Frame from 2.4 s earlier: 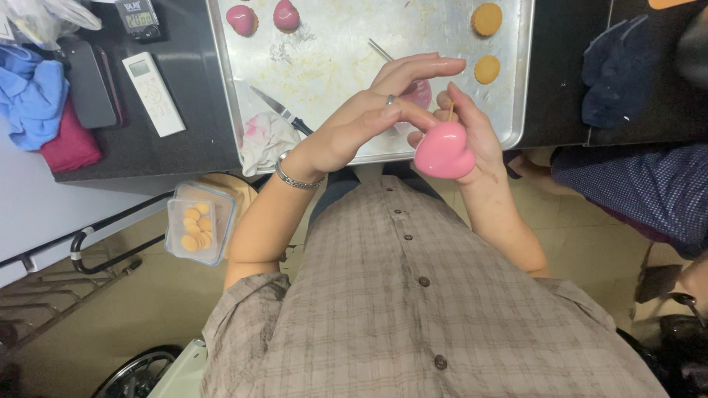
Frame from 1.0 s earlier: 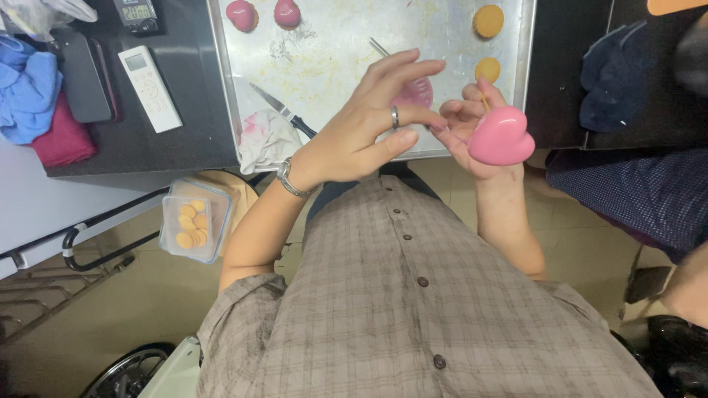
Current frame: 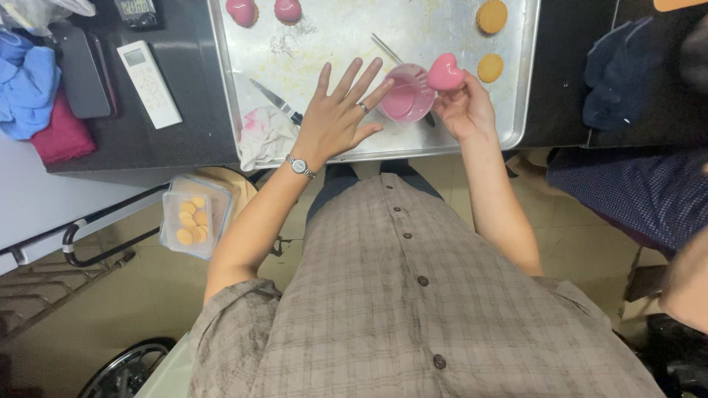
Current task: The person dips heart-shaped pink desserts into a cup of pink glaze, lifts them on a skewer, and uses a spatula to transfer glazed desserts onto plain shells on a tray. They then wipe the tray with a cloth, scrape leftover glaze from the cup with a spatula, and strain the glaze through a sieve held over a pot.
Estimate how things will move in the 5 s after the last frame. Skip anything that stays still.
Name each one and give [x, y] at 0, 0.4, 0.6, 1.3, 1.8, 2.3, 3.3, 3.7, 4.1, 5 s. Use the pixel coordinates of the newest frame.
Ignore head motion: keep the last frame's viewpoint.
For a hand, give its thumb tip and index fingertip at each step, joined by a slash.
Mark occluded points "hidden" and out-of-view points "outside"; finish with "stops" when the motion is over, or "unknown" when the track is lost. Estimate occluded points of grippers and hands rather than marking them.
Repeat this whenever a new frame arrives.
pink glazed heart dessert: [445, 73] [442, 69] [442, 65] [454, 40] [501, 15] [480, 40] [421, 84] [459, 103] [448, 109] [453, 124]
thin wooden skewer: hidden hidden hidden [465, 59] hidden hidden [456, 92] hidden hidden hidden
left hand: [383, 130]/[391, 79] [368, 131]/[379, 91] [362, 135]/[373, 97] [341, 124]/[332, 82] [301, 134]/[285, 102] [282, 152]/[271, 125] [313, 103]/[350, 67] [339, 102]/[399, 60] [339, 112]/[406, 69] [344, 125]/[416, 78]
right hand: [465, 74]/[457, 75] [460, 71]/[449, 71] [459, 64]/[458, 72] [470, 47]/[470, 57] [513, 35]/[512, 41] [522, 46]/[511, 56] [476, 81]/[468, 96] [463, 90]/[438, 85] [448, 96]/[417, 90] [449, 103]/[415, 97]

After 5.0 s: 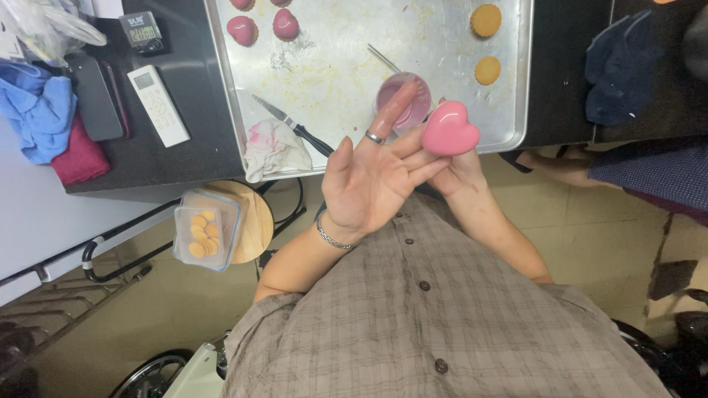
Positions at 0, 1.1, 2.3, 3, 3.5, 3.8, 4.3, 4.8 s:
pink glazed heart dessert: [450, 129] [274, 111] [398, 98] [401, 99] [402, 95] [401, 94] [408, 89] [442, 66]
black-handled offset spatula: [391, 64] [391, 64] [511, 75] [511, 77] [493, 79] [485, 80] [487, 79] [524, 67]
left hand: [341, 137]/[410, 87] [215, 149]/[246, 104] [323, 96]/[375, 69] [333, 94]/[378, 70] [339, 87]/[382, 67] [340, 84]/[384, 65] [343, 86]/[386, 68] [327, 105]/[355, 78]
right hand: [447, 108]/[413, 104] [472, 106]/[480, 106] [606, 52]/[598, 61] [600, 55]/[594, 63] [574, 54]/[572, 64] [563, 59]/[559, 63] [563, 59]/[556, 55] [611, 55]/[602, 51]

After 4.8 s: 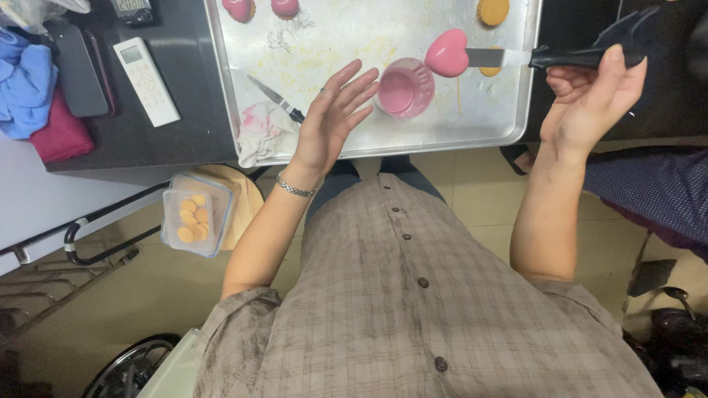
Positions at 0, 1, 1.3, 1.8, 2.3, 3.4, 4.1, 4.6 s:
pink glazed heart dessert: [447, 54] [446, 66] [455, 65] [513, 85] [536, 105] [517, 64] [475, 75] [477, 76]
round golden tart shell: [493, 10] [493, 10] [493, 10] [493, 10] [488, 19] [468, 44] [464, 68] [461, 72]
black-handled offset spatula: [537, 57] [517, 78] [530, 79] [589, 119] [606, 143] [616, 83] [591, 71] [599, 70]
left hand: [327, 89]/[357, 62] [263, 157]/[270, 128] [268, 132]/[252, 104] [448, 35]/[460, 10] [481, 23]/[493, 4] [463, 81]/[474, 16] [475, 105]/[482, 39] [474, 112]/[482, 44]
right hand: [619, 51]/[610, 46] [580, 76]/[575, 78] [597, 80]/[591, 81] [662, 135]/[656, 129] [667, 166]/[658, 167] outside/[699, 85] [706, 54]/[688, 67] outside

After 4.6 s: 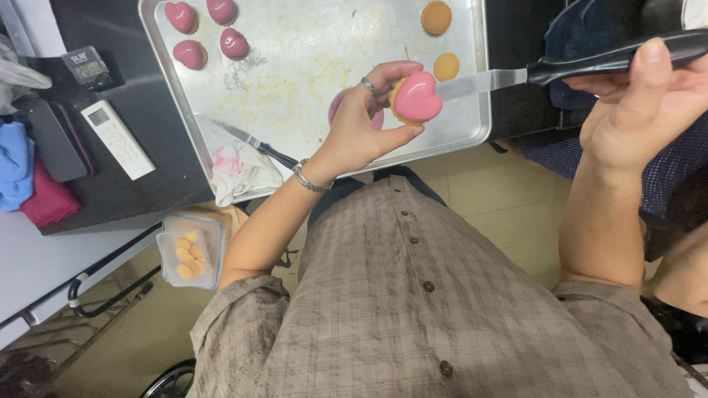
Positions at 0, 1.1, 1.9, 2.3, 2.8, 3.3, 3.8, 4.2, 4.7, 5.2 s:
pink glazed heart dessert: [418, 97] [420, 105] [422, 105] [429, 112] [427, 116] [427, 122] [426, 125] [427, 129] [423, 135] [422, 140]
round golden tart shell: [399, 98] [401, 103] [402, 103] [408, 109] [406, 114] [406, 121] [405, 125] [405, 129] [403, 137] [402, 140]
black-handled offset spatula: [535, 74] [543, 71] [546, 65] [556, 69] [557, 72] [558, 74] [559, 74] [561, 76] [561, 81] [562, 85]
left hand: [421, 132]/[416, 67] [422, 137]/[421, 76] [425, 138]/[426, 76] [429, 145]/[433, 82] [427, 150]/[432, 88] [424, 156]/[431, 96] [421, 160]/[429, 98] [422, 167]/[430, 105] [416, 173]/[428, 113] [414, 176]/[427, 117]
right hand: [651, 50]/[644, 35] [671, 53]/[625, 55] [679, 45]/[635, 43] [693, 49]/[645, 43] [690, 54]/[639, 54] [695, 58]/[639, 59] [695, 50]/[641, 59] [695, 55]/[648, 58] [694, 68]/[650, 61] [679, 108]/[668, 48]

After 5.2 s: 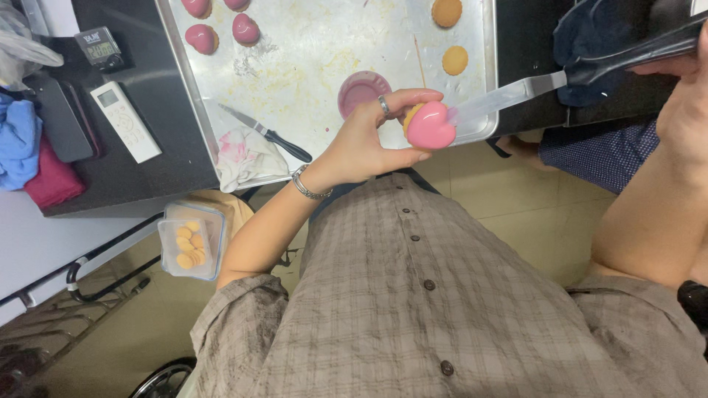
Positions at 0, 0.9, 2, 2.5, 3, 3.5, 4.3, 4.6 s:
pink glazed heart dessert: [430, 126] [430, 127] [426, 133] [428, 140] [446, 154] [365, 66] [299, 64] [302, 61]
round golden tart shell: [412, 119] [410, 121] [407, 126] [411, 132] [431, 150] [350, 65] [297, 72] [300, 71]
black-handled offset spatula: [572, 75] [582, 73] [601, 73] [612, 66] [594, 51] [520, 79] [462, 100] [451, 103]
left hand: [422, 158]/[437, 99] [421, 160]/[435, 100] [418, 164]/[432, 107] [419, 168]/[436, 113] [434, 181]/[457, 128] [364, 94]/[359, 45] [317, 72]/[289, 47] [321, 72]/[289, 51]
right hand: [690, 97]/[679, 37] [691, 96]/[675, 41] [703, 96]/[686, 40] [707, 98]/[688, 42] [695, 104]/[669, 45] unknown

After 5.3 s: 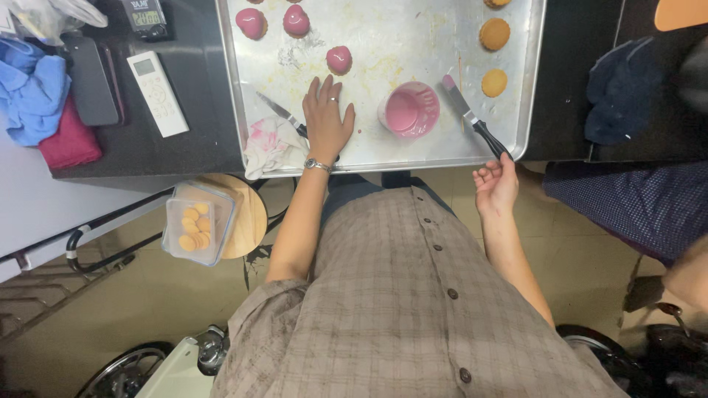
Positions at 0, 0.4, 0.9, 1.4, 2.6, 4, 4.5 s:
pink glazed heart dessert: [338, 59] [339, 57] [333, 32] [330, 5] outside stops
round golden tart shell: [338, 70] [339, 68] [333, 43] [330, 17] outside stops
black-handled offset spatula: [476, 123] [474, 127] [471, 125] [475, 125] [451, 102] stops
plastic cup of pink glaze: [410, 111] [410, 111] [410, 111] [410, 111] [410, 111] [428, 118] [435, 118]
left hand: [350, 108]/[337, 85] [362, 102]/[345, 74] [365, 80]/[338, 49] [368, 55]/[335, 22] [407, 136]/[389, 87] [424, 126]/[380, 52] [428, 141]/[386, 65]
right hand: [506, 153]/[498, 160] [503, 156]/[495, 163] [502, 154]/[495, 162] [505, 157]/[497, 164] [458, 150]/[439, 149] [462, 158]/[449, 157] [451, 162]/[441, 158]

